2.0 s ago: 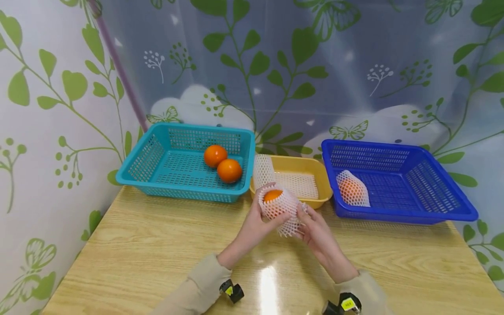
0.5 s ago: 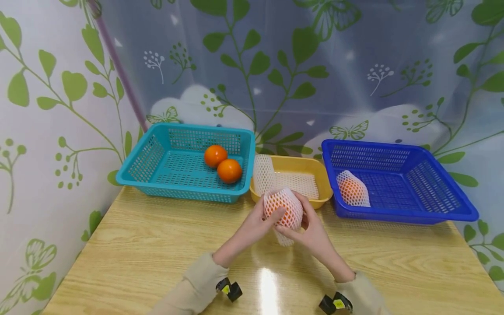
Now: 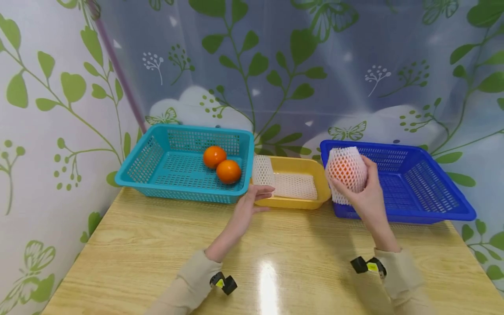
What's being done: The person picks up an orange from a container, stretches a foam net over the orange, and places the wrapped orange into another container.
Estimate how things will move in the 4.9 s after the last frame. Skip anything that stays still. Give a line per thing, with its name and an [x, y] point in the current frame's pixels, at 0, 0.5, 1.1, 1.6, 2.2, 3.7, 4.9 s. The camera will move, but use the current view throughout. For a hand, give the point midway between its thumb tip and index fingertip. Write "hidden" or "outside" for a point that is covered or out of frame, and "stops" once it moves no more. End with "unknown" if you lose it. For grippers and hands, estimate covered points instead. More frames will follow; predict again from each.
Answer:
orange in white foam net: [347, 172] [375, 176] [376, 188] [376, 189] [383, 191] stops
orange: [228, 172] [228, 172] [228, 172] [228, 172] [231, 173] [262, 173] [287, 201]
left hand: [264, 184] [258, 182] [258, 182] [234, 156] [233, 164] [266, 168] [286, 198]
right hand: [341, 167] [372, 174] [372, 185] [370, 181] [344, 177] [276, 185] [291, 198]

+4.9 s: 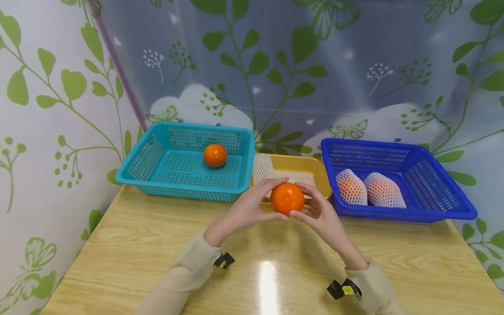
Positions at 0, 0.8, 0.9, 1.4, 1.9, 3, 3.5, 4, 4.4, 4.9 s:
orange: [287, 199] [278, 226] [278, 227] [278, 230] [278, 233] stops
white foam net: [262, 167] [262, 167] [262, 167] [262, 167] [262, 167] [265, 172] [278, 163] [291, 161] [292, 178] [285, 185]
left hand: [286, 197] [278, 222] [278, 223] [279, 225] [279, 226] [280, 227] [281, 226] [275, 193] [269, 184] [267, 181]
right hand: [292, 197] [278, 220] [278, 221] [279, 223] [284, 198] [273, 173] [286, 165] [292, 173] [288, 188] [287, 195]

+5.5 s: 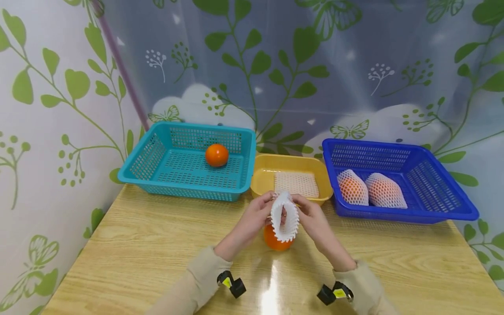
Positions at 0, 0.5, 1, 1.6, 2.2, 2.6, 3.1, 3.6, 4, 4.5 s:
orange: [278, 237] [278, 237] [278, 237] [279, 233] [278, 230] [278, 219] stops
white foam net: [284, 216] [285, 214] [279, 225] [278, 232] [277, 229] [278, 220] stops
left hand: [281, 199] [279, 199] [273, 206] [268, 212] [265, 212] [266, 199] [269, 201] [272, 196] stops
right hand: [284, 200] [293, 199] [292, 211] [291, 218] [289, 213] [288, 204] [285, 204] [293, 204] stops

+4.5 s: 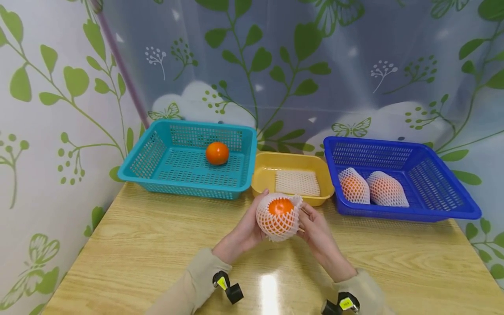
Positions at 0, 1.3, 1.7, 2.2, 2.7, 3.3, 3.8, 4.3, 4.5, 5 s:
orange: [279, 216] [286, 208] [287, 208] [328, 185] [417, 164] [420, 188] [415, 191] [416, 191] [416, 192] [422, 194]
white foam net: [279, 220] [285, 211] [286, 212] [328, 189] [417, 166] [418, 187] [414, 190] [416, 191] [416, 192] [424, 194]
left hand: [274, 193] [279, 190] [280, 192] [274, 187] [253, 175] [253, 181] [247, 179] [229, 155] [226, 150] [224, 146]
right hand: [291, 202] [287, 201] [287, 200] [327, 180] [409, 161] [416, 186] [408, 188] [408, 185] [411, 182] [394, 171]

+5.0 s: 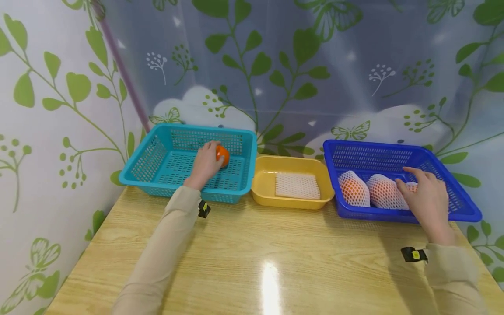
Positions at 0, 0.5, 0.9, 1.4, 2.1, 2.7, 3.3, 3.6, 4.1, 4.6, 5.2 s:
orange: [221, 157] [220, 160] [219, 164] [240, 151] [288, 176] [292, 193] [283, 221] [281, 226] stops
left hand: [224, 149] [222, 157] [222, 158] [241, 147] [281, 166] [288, 186] [284, 216] [282, 221] stops
right hand: [394, 174] [358, 178] [324, 191] [300, 199] [293, 182] [292, 192] [282, 219] [280, 222] [280, 225] [288, 197] [292, 175]

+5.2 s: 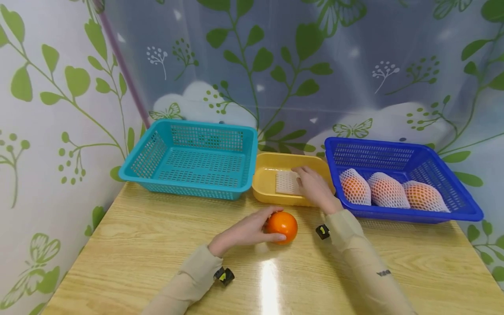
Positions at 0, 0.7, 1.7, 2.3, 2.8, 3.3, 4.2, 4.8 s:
white foam net: [290, 182] [288, 182] [291, 161] [289, 178] [283, 184] [290, 209] [282, 210] [280, 224]
left hand: [282, 219] [282, 218] [271, 186] [268, 181] [264, 179] [282, 193] [276, 196] [271, 205]
right hand: [293, 173] [292, 173] [300, 168] [295, 182] [299, 183] unknown

